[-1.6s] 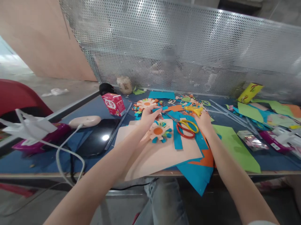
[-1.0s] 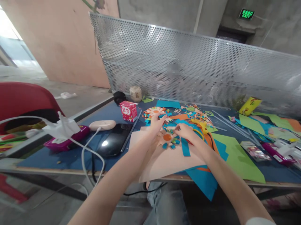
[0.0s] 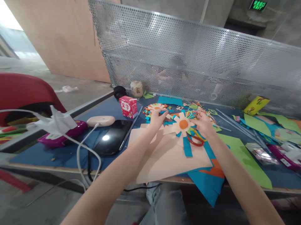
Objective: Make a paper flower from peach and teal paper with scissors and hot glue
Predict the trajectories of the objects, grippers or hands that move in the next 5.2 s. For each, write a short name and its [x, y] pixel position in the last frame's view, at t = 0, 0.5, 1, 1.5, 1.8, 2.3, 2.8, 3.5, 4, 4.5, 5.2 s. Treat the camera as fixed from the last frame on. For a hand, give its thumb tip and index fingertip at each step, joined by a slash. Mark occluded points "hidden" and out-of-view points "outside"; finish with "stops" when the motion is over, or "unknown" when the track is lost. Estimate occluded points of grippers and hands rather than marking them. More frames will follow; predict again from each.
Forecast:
peach and teal paper flower: [183, 124] [194, 123] [195, 123] [195, 123] [195, 124] [195, 124] [195, 124] [196, 124] [196, 122] [190, 121] [189, 122]
left hand: [170, 111]/[168, 111] [180, 119]/[177, 117] [182, 122]/[180, 121] [183, 122]/[182, 121] [183, 124]/[183, 123] [184, 124]/[183, 124] [184, 121]/[181, 120] [186, 120]/[180, 115] [187, 126]/[181, 115] [179, 120]/[177, 113] [180, 118]/[177, 116]
right hand: [189, 119]/[193, 112] [200, 119]/[205, 112] [200, 119]/[206, 112] [200, 119]/[206, 112] [200, 120]/[206, 112] [199, 120]/[206, 113] [199, 120]/[206, 113] [200, 120]/[206, 113] [202, 119]/[209, 114] [196, 131]/[194, 125] [187, 140]/[182, 141]

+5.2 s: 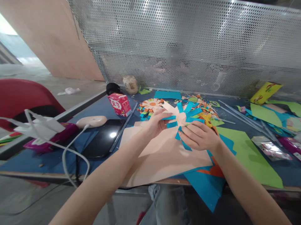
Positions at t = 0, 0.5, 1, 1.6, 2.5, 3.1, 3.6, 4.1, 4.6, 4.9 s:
peach and teal paper flower: [182, 117] [180, 118] [181, 118] [181, 118] [192, 115] [191, 116] [189, 117] [187, 122] [179, 115] [175, 112]
left hand: [173, 113]/[170, 111] [175, 118]/[168, 112] [176, 118]/[166, 114] [175, 120]/[166, 114] [165, 108]/[161, 104] [171, 111]/[168, 104] [179, 120]/[174, 103] [167, 105]/[176, 117] [176, 116]/[167, 118] [172, 112]/[164, 116]
right hand: [182, 138]/[176, 140] [182, 137]/[176, 139] [183, 135]/[179, 138] [182, 136]/[179, 136] [197, 113]/[203, 106] [196, 113]/[201, 106] [194, 114]/[199, 108] [199, 120]/[203, 109] [203, 112]/[201, 106] [207, 119]/[216, 118]

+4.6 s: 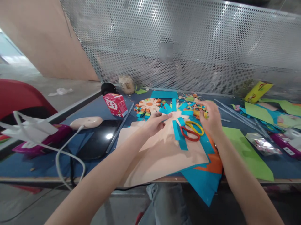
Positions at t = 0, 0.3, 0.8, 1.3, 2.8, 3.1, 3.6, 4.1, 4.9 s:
peach and teal paper flower: [176, 114] [171, 112] [168, 108] [165, 109] [163, 109] [164, 108] [164, 109] [164, 109] [178, 123]
yellow hot glue gun: [198, 114] [198, 114] [205, 107] [186, 108] [183, 109] [184, 108] [184, 108] [195, 103] [208, 116]
left hand: [173, 115]/[164, 117] [169, 112]/[161, 115] [166, 109]/[158, 114] [164, 108]/[157, 113] [162, 108]/[157, 112] [163, 108]/[158, 112] [164, 109]/[157, 114] [164, 109]/[159, 111] [176, 121]/[172, 115]
right hand: [199, 111]/[197, 105] [203, 118]/[212, 116] [207, 114]/[208, 111] [188, 117]/[197, 107] [190, 118]/[191, 109] [190, 118]/[191, 109] [191, 117]/[190, 109] [193, 113]/[201, 106] [184, 122]/[183, 119]

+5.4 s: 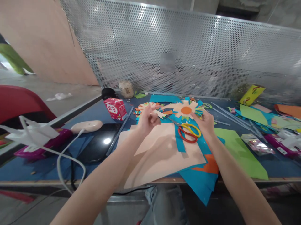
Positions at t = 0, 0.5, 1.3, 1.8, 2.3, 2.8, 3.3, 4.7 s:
peach and teal paper flower: [186, 111] [182, 113] [183, 120] [182, 120] [183, 119] [180, 118] [181, 121] [180, 119]
left hand: [150, 101]/[159, 108] [145, 105]/[135, 93] [173, 125]/[173, 116] [171, 123]/[174, 116] [171, 120]/[167, 107] [166, 111]/[162, 99] [174, 125]/[170, 117] [171, 116]/[165, 105]
right hand: [190, 113]/[192, 113] [186, 116]/[190, 119] [189, 120]/[189, 121] [188, 122]/[188, 121] [187, 120]/[189, 121] [185, 120]/[187, 121] [190, 121]/[190, 120] [185, 120]/[186, 117]

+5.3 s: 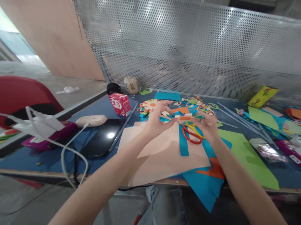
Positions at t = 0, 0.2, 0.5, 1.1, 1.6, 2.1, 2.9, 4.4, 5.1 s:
peach and teal paper flower: [185, 117] [188, 120] [187, 120] [187, 120] [187, 120] [187, 118] [186, 120] [195, 109] [196, 108]
black smartphone: [103, 137] [103, 137] [103, 137] [103, 137] [103, 137] [103, 137] [103, 137] [108, 132] [107, 132]
left hand: [175, 120]/[173, 105] [176, 126]/[180, 123] [177, 127]/[183, 127] [175, 125]/[180, 123] [174, 125]/[181, 117] [176, 117]/[171, 107] [175, 123]/[179, 120] [124, 128]/[105, 123] [121, 130]/[96, 121]
right hand: [191, 120]/[192, 117] [197, 124]/[195, 124] [196, 126]/[194, 125] [197, 124]/[194, 124] [194, 124]/[193, 123] [191, 119]/[191, 117] [195, 123]/[194, 122] [199, 112]/[201, 109] [201, 111]/[203, 109]

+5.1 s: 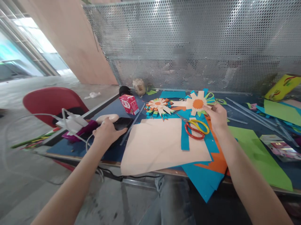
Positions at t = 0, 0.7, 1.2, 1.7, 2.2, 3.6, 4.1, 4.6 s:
peach and teal paper flower: [198, 104] [197, 105] [194, 105] [190, 111] [187, 113] stops
black smartphone: [118, 127] [117, 129] [114, 133] stops
left hand: [129, 126]/[110, 118] [128, 127]/[106, 118] [162, 108]/[151, 95] [179, 116]/[175, 112] [178, 118]/[178, 116] [177, 115]/[177, 108] [176, 114]/[176, 104] [175, 108]/[171, 102]
right hand: [203, 106]/[205, 104] [201, 107]/[203, 106] [199, 108]/[201, 105] [201, 113]/[200, 114] [198, 118]/[197, 116] [196, 118]/[197, 115] [195, 115]/[197, 113] [192, 113]/[199, 104]

